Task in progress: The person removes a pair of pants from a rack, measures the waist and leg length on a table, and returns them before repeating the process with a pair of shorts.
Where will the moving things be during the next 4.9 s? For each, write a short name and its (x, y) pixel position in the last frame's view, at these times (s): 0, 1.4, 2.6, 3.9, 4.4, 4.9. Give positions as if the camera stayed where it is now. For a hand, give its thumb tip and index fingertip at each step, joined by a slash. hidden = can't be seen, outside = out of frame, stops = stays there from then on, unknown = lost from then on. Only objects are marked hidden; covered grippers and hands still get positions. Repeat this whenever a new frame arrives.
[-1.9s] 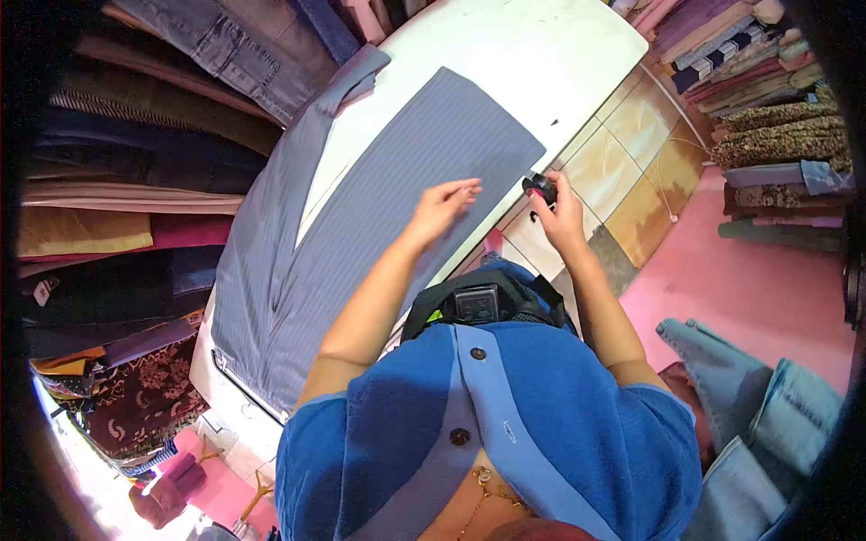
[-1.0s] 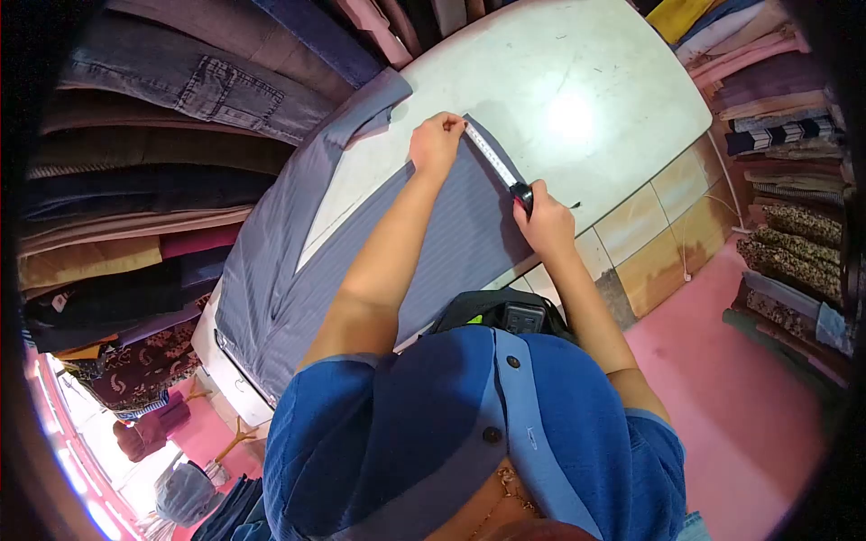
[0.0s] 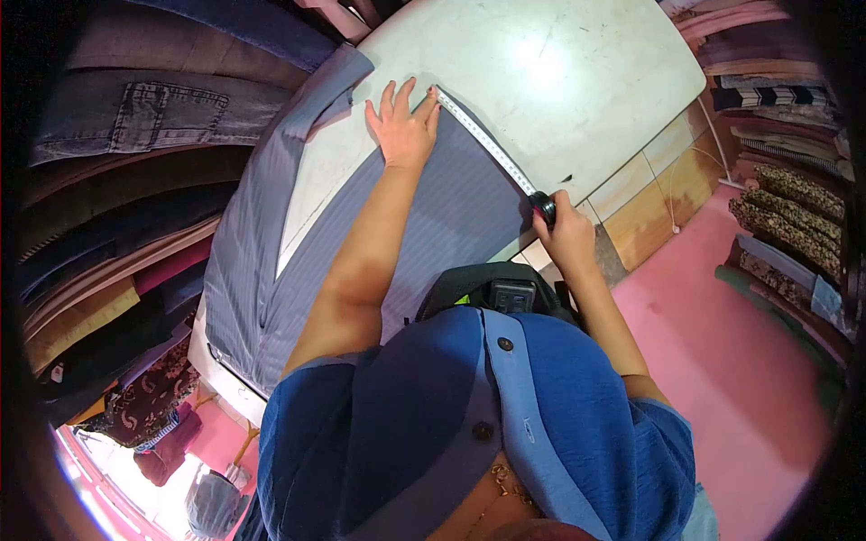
black tape measure with strap: (543, 207) (579, 217) (324, 368) (277, 378) (289, 365) (308, 347)
left hand: (436, 110)/(435, 93) (397, 151)/(383, 123) (321, 371)/(323, 364) (278, 395)/(267, 395) stops
right hand: (536, 212)/(553, 206) (572, 219)/(586, 208) (326, 378)/(316, 370) (280, 380)/(274, 375) (293, 366)/(287, 359) (317, 340)/(308, 334)

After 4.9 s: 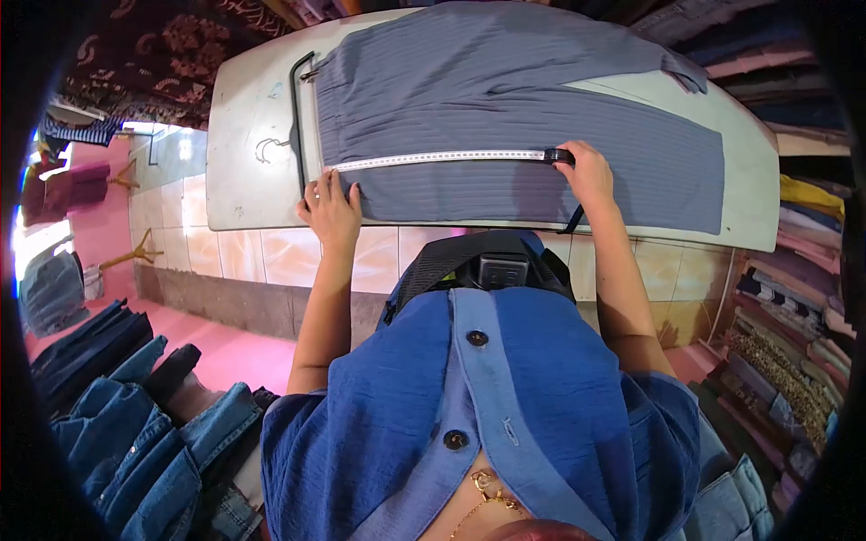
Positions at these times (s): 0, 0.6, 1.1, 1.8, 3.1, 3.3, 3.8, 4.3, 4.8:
gray ribbed pants on clip hanger: (487, 124) (487, 124) (487, 124) (487, 124) (487, 124) (487, 124) (487, 124) (485, 112) (537, 115)
black tape measure with strap: (559, 157) (645, 167) (701, 178) (739, 192) (740, 191) (741, 192) (803, 181) (769, 183) (738, 190)
left hand: (353, 186)/(334, 171) (351, 185)/(331, 172) (346, 183)/(329, 173) (339, 181)/(320, 173) (333, 185)/(314, 175) (341, 186)/(315, 172) (329, 184)/(281, 200) (303, 203)/(312, 208) (269, 229)/(276, 218)
right hand: (559, 163)/(562, 149) (639, 174)/(643, 162) (692, 184)/(695, 174) (724, 197)/(727, 187) (725, 198)/(726, 185) (725, 198)/(726, 186) (797, 186)/(802, 176) (767, 177)/(773, 176) (763, 125)/(777, 107)

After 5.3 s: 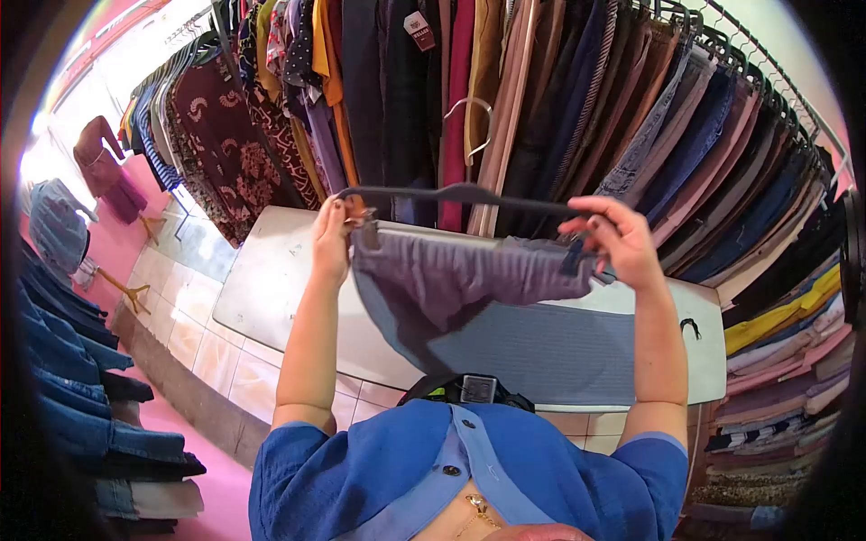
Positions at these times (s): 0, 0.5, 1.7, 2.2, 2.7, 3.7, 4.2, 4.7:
gray ribbed pants on clip hanger: (460, 291) (591, 158) (474, 110) (489, 160) (567, 119) (478, 55) stops
tan shorts on clip hanger: (482, 81) (482, 81) (482, 81) (482, 81) (482, 81) (482, 81) (500, 59) (516, 190)
left hand: (337, 201)/(352, 196) (440, 328)/(447, 314) (352, 287)/(346, 271) stops
right hand: (592, 221)/(574, 199) outside (475, 51)/(473, 49) (529, 114)/(528, 109) (500, 146)/(509, 138) outside outside (607, 227)/(591, 224)

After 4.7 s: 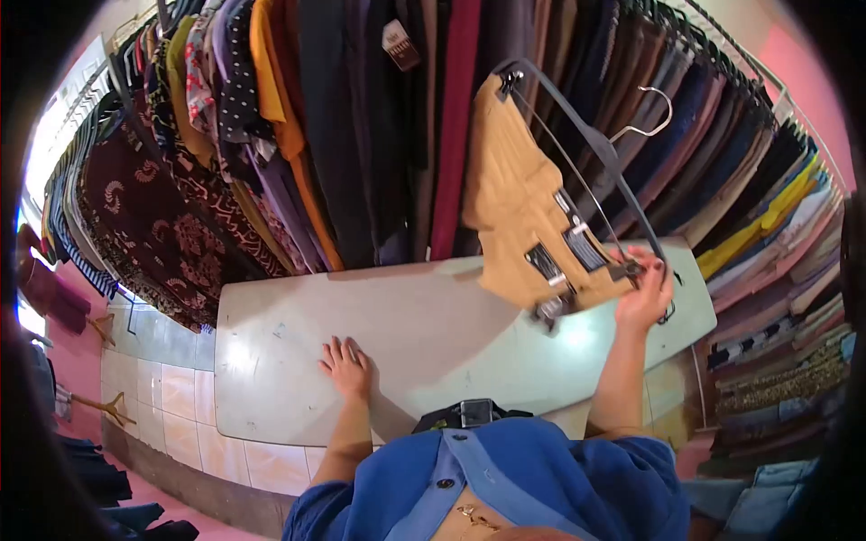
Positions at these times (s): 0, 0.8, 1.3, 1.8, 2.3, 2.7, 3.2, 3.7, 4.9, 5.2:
black tape measure with strap: (666, 314) (666, 314) (666, 314) (651, 315) (641, 326) (632, 333) (605, 313) (534, 324) (521, 317) (525, 314)
tan shorts on clip hanger: (528, 216) (575, 349) (522, 353) (533, 350) stops
left hand: (359, 354)/(346, 339) (509, 385)/(505, 380) (506, 406)/(499, 382) (507, 406)/(499, 383) (502, 370)/(499, 347) (499, 370)/(496, 348) (500, 361)/(499, 346) (513, 327)/(517, 329) (475, 331)/(473, 321) (474, 331)/(473, 321)
right hand: (661, 262)/(642, 258) (728, 281)/(718, 282) (588, 353)/(591, 334) (648, 317)/(649, 303) (638, 333)/(644, 322) (626, 335)/(641, 323) (602, 314)/(599, 301) (531, 332)/(526, 319) (518, 324)/(518, 314) (523, 322)/(523, 313)

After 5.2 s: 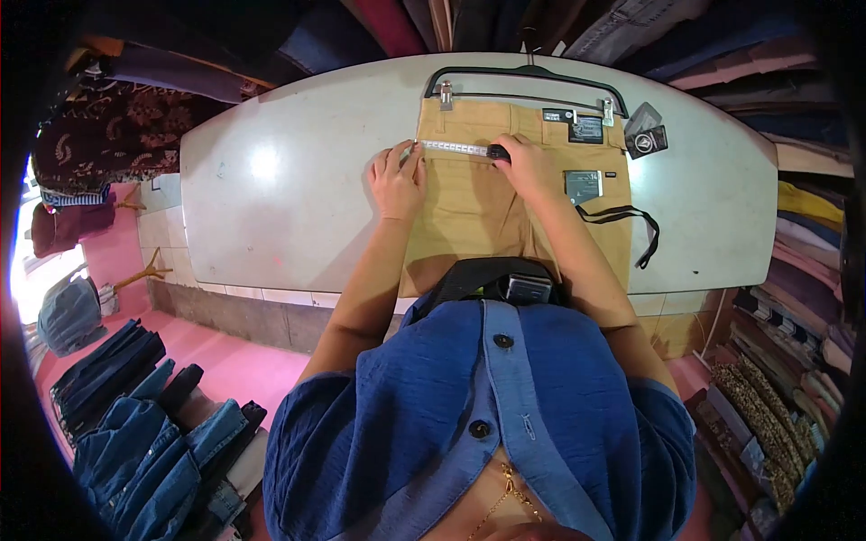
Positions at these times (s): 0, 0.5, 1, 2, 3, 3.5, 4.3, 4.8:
black tape measure with strap: (498, 153) (598, 162) (645, 170) (646, 169) (702, 285) (620, 325) (621, 254) (661, 305)
tan shorts on clip hanger: (514, 200) (514, 200) (514, 200) (514, 200) (521, 195) (515, 209) (450, 170) (444, 178)
left hand: (419, 162)/(419, 148) (418, 161)/(418, 148) (417, 161)/(419, 148) (417, 161)/(418, 148) (484, 102)/(476, 61) (471, 80)/(459, 71) (310, 251)/(303, 243) (384, 256)/(367, 226)
right hand: (498, 162)/(500, 147) (592, 170)/(596, 154) (633, 175)/(636, 158) (634, 175)/(635, 157) (685, 283)/(691, 271) (615, 321)/(615, 305) (617, 239)/(630, 229) (654, 286)/(658, 274)

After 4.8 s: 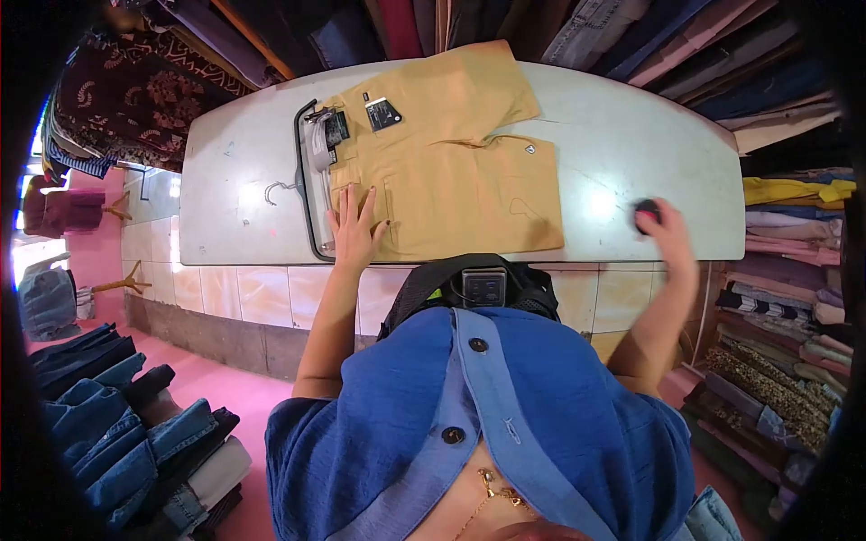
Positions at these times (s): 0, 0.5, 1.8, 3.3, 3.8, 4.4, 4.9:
black tape measure with strap: (647, 215) (605, 196) (402, 207) (530, 198) (561, 200) (564, 200) (592, 232)
left hand: (383, 223)/(371, 189) (380, 221)/(368, 191) (336, 210)/(331, 212) (339, 227)/(338, 213) (338, 227)/(338, 215) (338, 226)/(338, 215) (343, 221)/(333, 194)
right hand: (637, 216)/(638, 211) (592, 192)/(595, 189) (398, 212)/(399, 200) (534, 207)/(536, 192) (570, 210)/(568, 195) (569, 209)/(567, 194) (586, 238)/(592, 225)

